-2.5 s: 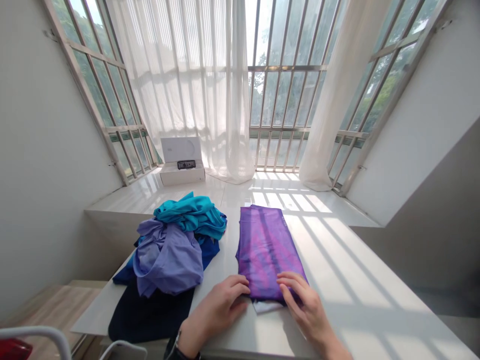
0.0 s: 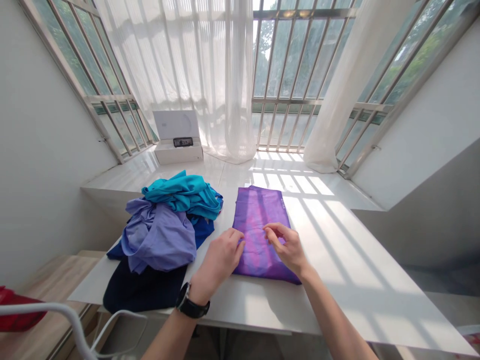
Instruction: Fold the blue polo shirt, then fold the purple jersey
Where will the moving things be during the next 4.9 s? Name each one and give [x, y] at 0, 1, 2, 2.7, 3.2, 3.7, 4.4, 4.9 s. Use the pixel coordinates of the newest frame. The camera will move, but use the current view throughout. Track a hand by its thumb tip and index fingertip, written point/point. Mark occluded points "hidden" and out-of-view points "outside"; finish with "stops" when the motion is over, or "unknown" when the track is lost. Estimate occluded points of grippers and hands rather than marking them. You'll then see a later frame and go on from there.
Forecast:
purple jersey: [263, 228] [260, 234] [276, 246] [258, 247] [257, 249] [257, 253] [261, 249] [259, 248]
left hand: [241, 246]/[244, 242] [238, 252]/[244, 247] [261, 235]/[257, 230] [252, 274]/[258, 252] [267, 320]/[271, 287] [266, 344]/[272, 289] [258, 261]/[263, 274] [262, 265]/[268, 277]
right hand: [265, 230]/[262, 233] [272, 235]/[272, 244] unknown

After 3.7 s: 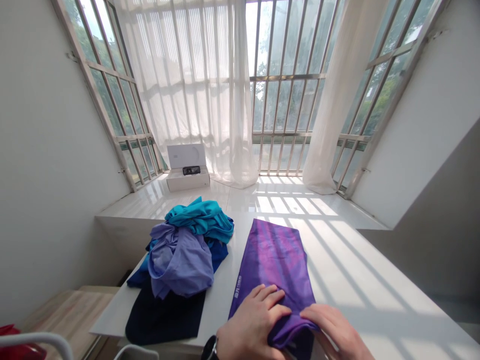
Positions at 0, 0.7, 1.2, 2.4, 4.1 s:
left hand: outside/[294, 312] [276, 282]/[283, 296] [281, 286]/[288, 299] [288, 328]/[299, 318] [252, 309]/[256, 319]

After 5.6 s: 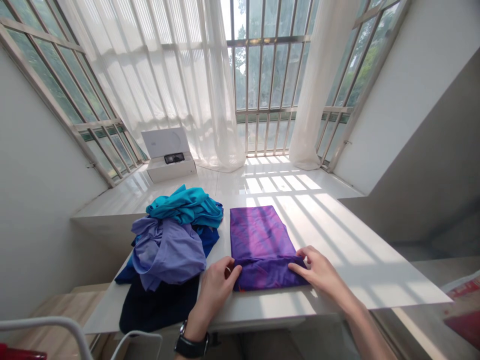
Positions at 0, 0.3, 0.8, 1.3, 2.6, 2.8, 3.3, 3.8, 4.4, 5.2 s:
purple jersey: [263, 245] [262, 244] [263, 244] [259, 239] [258, 223] stops
left hand: [239, 265]/[235, 273] [237, 263]/[237, 268] [232, 261]/[230, 255] [252, 258]/[251, 250] [247, 231]/[245, 233] [246, 231]/[243, 234] [247, 233]/[242, 234] [246, 230]/[242, 233] stops
right hand: [289, 260]/[296, 261] [289, 251]/[296, 256] [288, 247]/[293, 246] [263, 254]/[262, 250] [264, 228]/[271, 233] stops

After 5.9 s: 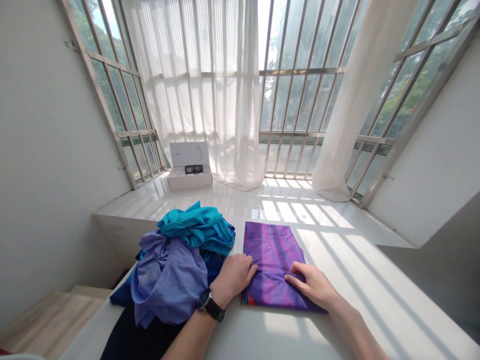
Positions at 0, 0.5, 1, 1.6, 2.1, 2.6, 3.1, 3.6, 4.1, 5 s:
purple jersey: [275, 262] [275, 263] [275, 262] [277, 264] [276, 263] [276, 264] [277, 263] [275, 262] [287, 270] [288, 283]
left hand: [257, 265]/[250, 270] [257, 266]/[250, 270] [257, 268]/[250, 271] [256, 266]/[248, 271] [257, 267]/[252, 270] [257, 268]/[252, 269] [253, 266]/[251, 270] [251, 268]/[254, 270] [292, 318]/[295, 305] [297, 332]/[297, 317]
right hand: [286, 273]/[295, 280] [290, 274]/[298, 279] [290, 272]/[298, 278] [316, 250]/[313, 256] [293, 277]/[305, 282] [294, 275]/[304, 280] [298, 275]/[308, 284] [276, 281]/[279, 290] [301, 266]/[313, 279] unknown

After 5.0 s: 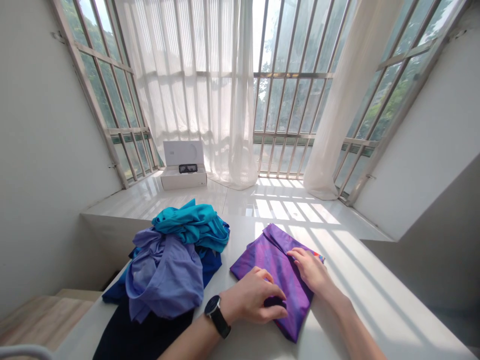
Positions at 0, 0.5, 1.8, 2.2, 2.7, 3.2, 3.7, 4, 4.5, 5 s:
purple jersey: [279, 275] [272, 263] [268, 251] [268, 248] [269, 249] stops
left hand: [287, 318]/[286, 305] [279, 324]/[284, 298] [269, 284]/[266, 277] [256, 279]/[259, 273] [253, 265]/[253, 267] [252, 261]/[250, 264] [249, 254]/[243, 260] [247, 254]/[240, 260] [246, 256]/[238, 263] [246, 255]/[241, 258]

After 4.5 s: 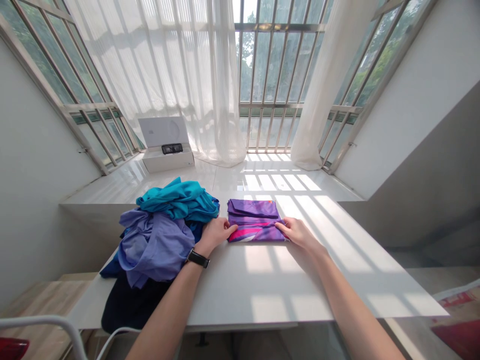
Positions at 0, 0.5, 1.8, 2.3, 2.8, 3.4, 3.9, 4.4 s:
purple jersey: [255, 220] [256, 219] [256, 221] [255, 220] [257, 221] [254, 228] [257, 227] [269, 247]
left hand: [236, 225]/[228, 231] [236, 224]/[232, 227] [234, 229]/[232, 220] [251, 236]/[253, 231] [254, 240]/[253, 233] [254, 238]/[249, 227] [253, 244]/[252, 227] [244, 231]/[245, 233]
right hand: [276, 223]/[285, 232] [276, 222]/[285, 230] [279, 220]/[284, 229] [277, 220]/[276, 221] [278, 223]/[276, 226] [262, 244]/[263, 248] [267, 237]/[277, 247] [261, 246]/[259, 243]

